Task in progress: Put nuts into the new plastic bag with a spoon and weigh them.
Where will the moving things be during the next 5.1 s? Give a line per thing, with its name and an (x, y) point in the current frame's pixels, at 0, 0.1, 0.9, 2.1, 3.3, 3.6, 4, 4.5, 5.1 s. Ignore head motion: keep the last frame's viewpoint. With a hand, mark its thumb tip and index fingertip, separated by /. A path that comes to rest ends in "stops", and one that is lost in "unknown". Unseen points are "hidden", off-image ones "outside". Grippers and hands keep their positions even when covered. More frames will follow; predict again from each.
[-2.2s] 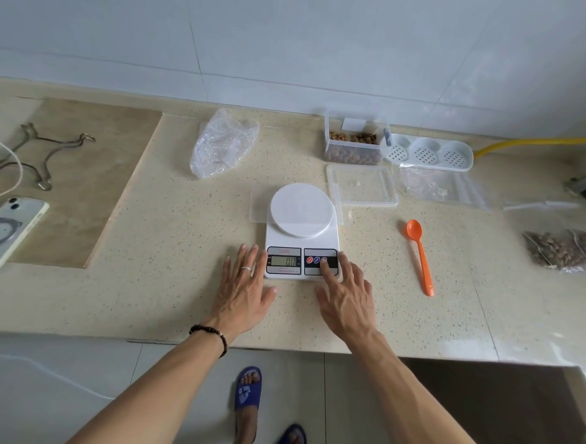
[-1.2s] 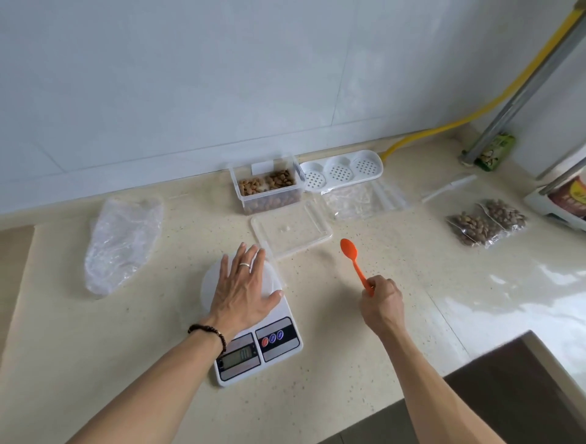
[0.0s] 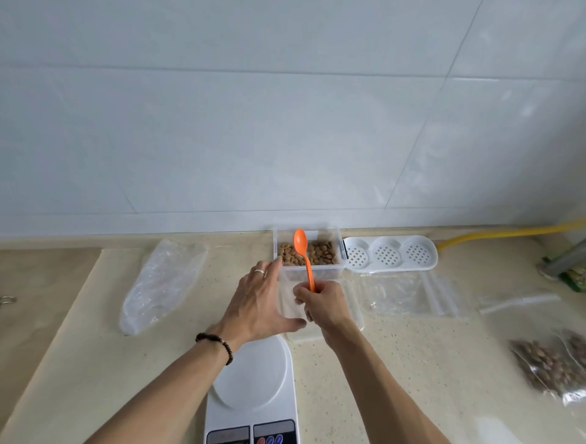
orange plastic spoon: (308, 263) (307, 257) (308, 256) (316, 239) (328, 247) (304, 242) (331, 250) (320, 254) (304, 238)
clear zip bag: (287, 298) (285, 290) (266, 267) (293, 251) (282, 254) (286, 255) (282, 253) (282, 254) (287, 252)
left hand: (308, 321)/(280, 253) (298, 309)/(279, 251) (279, 282)/(272, 245) (302, 262)/(288, 226) (291, 268)/(276, 232) (296, 262)/(280, 231) (292, 270)/(275, 231) (292, 270)/(276, 231) (296, 261)/(278, 226)
right hand: (299, 295)/(295, 298) (298, 283)/(295, 292) (321, 251)/(311, 254) (337, 238)/(328, 236) (345, 257)/(338, 251) (322, 236)/(315, 236) (348, 250)/(339, 250) (340, 264)/(332, 258) (327, 235)/(315, 234)

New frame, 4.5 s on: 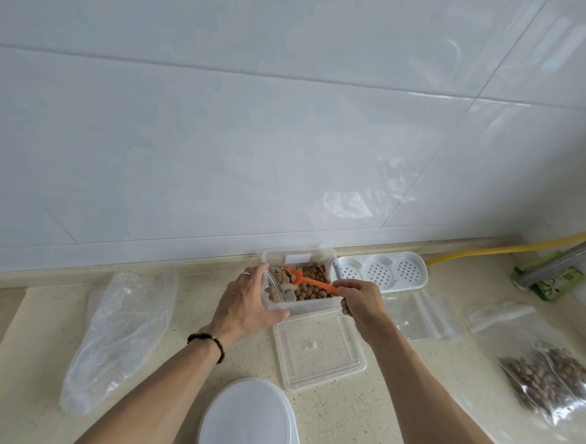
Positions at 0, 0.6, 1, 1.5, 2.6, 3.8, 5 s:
orange plastic spoon: (317, 284) (308, 276) (328, 274) (308, 292) (314, 272) outside outside
clear zip bag: (277, 289) (283, 287) (271, 290) (269, 291) (283, 285) (373, 439) (259, 427)
left hand: (291, 310)/(267, 260) (295, 299)/(271, 255) (287, 312)/(265, 264) (285, 311)/(266, 264) (299, 294)/(270, 245) outside/(393, 351) (235, 391)/(248, 383)
right hand: (341, 296)/(332, 290) (336, 273)/(322, 272) (354, 274)/(339, 274) (333, 293)/(318, 291) (350, 275)/(330, 271) (444, 437)/outside (319, 415)/(319, 417)

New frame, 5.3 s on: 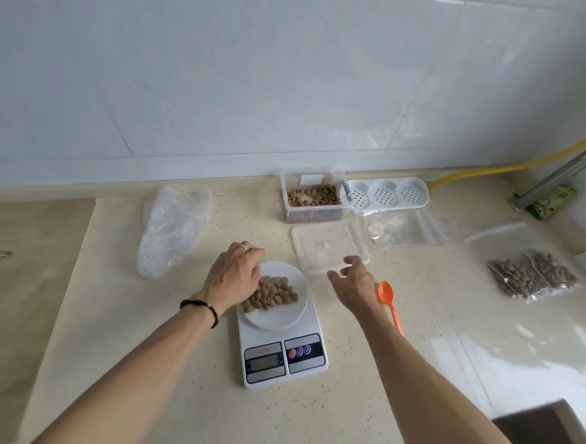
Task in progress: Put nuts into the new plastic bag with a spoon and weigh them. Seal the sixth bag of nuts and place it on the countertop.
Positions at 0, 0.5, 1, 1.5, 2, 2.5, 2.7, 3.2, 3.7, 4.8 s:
clear zip bag: (282, 291) (280, 295) (280, 295) (280, 295) (293, 286) (314, 232) (328, 206) (363, 198) (368, 206) (445, 206)
left hand: (257, 263)/(262, 248) (260, 354)/(238, 308) (253, 385)/(230, 334) (264, 328)/(247, 283) (302, 271)/(297, 241) (318, 193)/(315, 203) (322, 171)/(322, 180) (362, 153)/(360, 163) (372, 152)/(374, 165) (444, 152)/(449, 158)
right hand: (331, 270)/(344, 259) (313, 312)/(318, 275) (312, 335)/(316, 289) (325, 297)/(336, 267) (326, 287)/(329, 278) (348, 213)/(347, 215) (363, 185)/(356, 201) (385, 157)/(384, 169) (390, 164)/(391, 166) (461, 234)/(456, 229)

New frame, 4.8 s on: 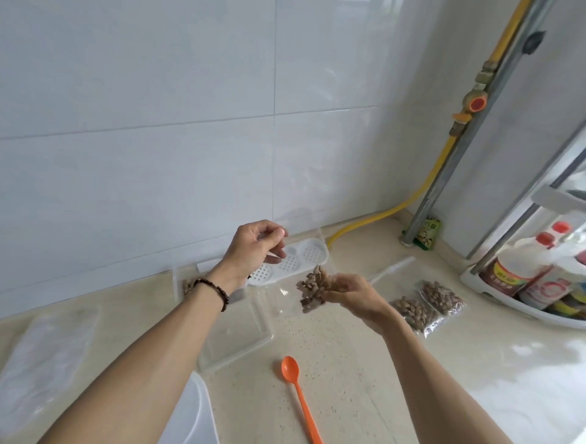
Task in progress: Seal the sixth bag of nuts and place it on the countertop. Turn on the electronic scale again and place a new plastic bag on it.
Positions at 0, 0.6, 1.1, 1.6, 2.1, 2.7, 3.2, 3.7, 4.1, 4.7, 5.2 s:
clear zip bag: (298, 279) (403, 295) (403, 300) (407, 303) stops
clear zip bag: hidden hidden hidden (325, 286) (313, 288) (300, 271) (173, 374) (151, 421) (146, 429) stops
left hand: (280, 234)/(284, 239) (370, 275)/(369, 283) (383, 273)/(376, 263) (318, 302)/(307, 276) (311, 310)/(302, 294) (288, 278)/(271, 259) (131, 380)/(134, 354) (110, 410)/(114, 392) (105, 419)/(101, 394) outside outside
right hand: (321, 300)/(321, 293) (432, 303)/(438, 303) (439, 312)/(445, 308) (343, 284)/(349, 275) (330, 289)/(332, 286) (321, 267)/(316, 262) (231, 339)/(225, 344) (213, 388)/(213, 384) (220, 383)/(233, 369) outside outside

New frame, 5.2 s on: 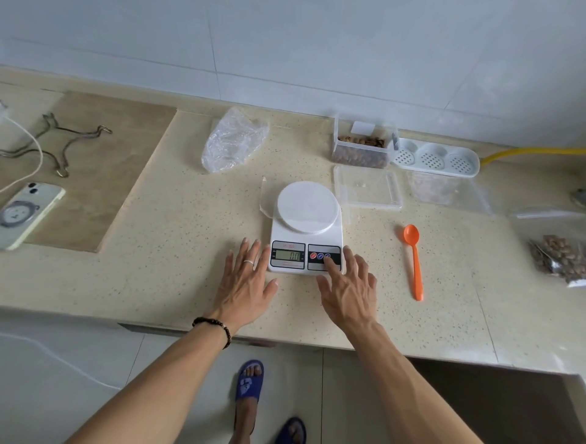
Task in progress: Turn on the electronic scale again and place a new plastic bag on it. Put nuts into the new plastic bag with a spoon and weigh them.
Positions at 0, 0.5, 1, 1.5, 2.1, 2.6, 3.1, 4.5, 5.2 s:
orange plastic spoon: (416, 259) (416, 259) (414, 256) (408, 224) (373, 157) (378, 124) (365, 105) (365, 150) (387, 120)
clear zip bag: (305, 203) (305, 203) (305, 203) (307, 196) (353, 165) (360, 146) (352, 124) (333, 133) (350, 115)
left hand: (276, 276)/(265, 240) (291, 266)/(280, 230) (341, 232)/(338, 199) (353, 227)/(346, 171) (364, 192)/(358, 137) (372, 177)/(355, 112) (366, 150)/(352, 101) (343, 148)/(339, 120) (358, 129)/(343, 103)
right hand: (321, 275)/(327, 254) (337, 272)/(346, 253) (412, 266)/(417, 270) (406, 233)/(403, 234) (365, 175)/(361, 177) (364, 145)/(363, 145) (359, 123)/(358, 128) (385, 142)/(378, 141) (413, 119)/(409, 116)

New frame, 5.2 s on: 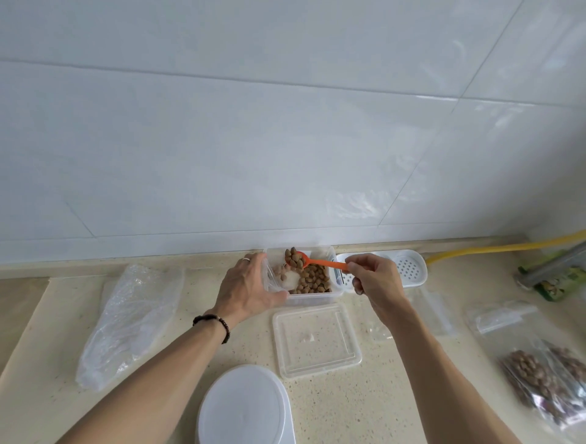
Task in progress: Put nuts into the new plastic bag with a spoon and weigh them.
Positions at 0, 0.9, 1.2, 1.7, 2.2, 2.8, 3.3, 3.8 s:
orange plastic spoon: (322, 263) (335, 275) (319, 287) (320, 274) (306, 264) (318, 274) (313, 278) (326, 260)
left hand: (290, 291)/(267, 252) (289, 309)/(273, 264) (292, 306)/(272, 265) (291, 300)/(268, 260) (296, 284)/(272, 248) (289, 304)/(268, 265) (288, 301)/(266, 262) (293, 289)/(273, 249)
right hand: (351, 268)/(346, 266) (351, 275)/(344, 279) (344, 284)/(330, 286) (344, 282)/(337, 277) (327, 258)/(317, 261) (336, 274)/(323, 276) (342, 288)/(327, 281) (362, 266)/(346, 261)

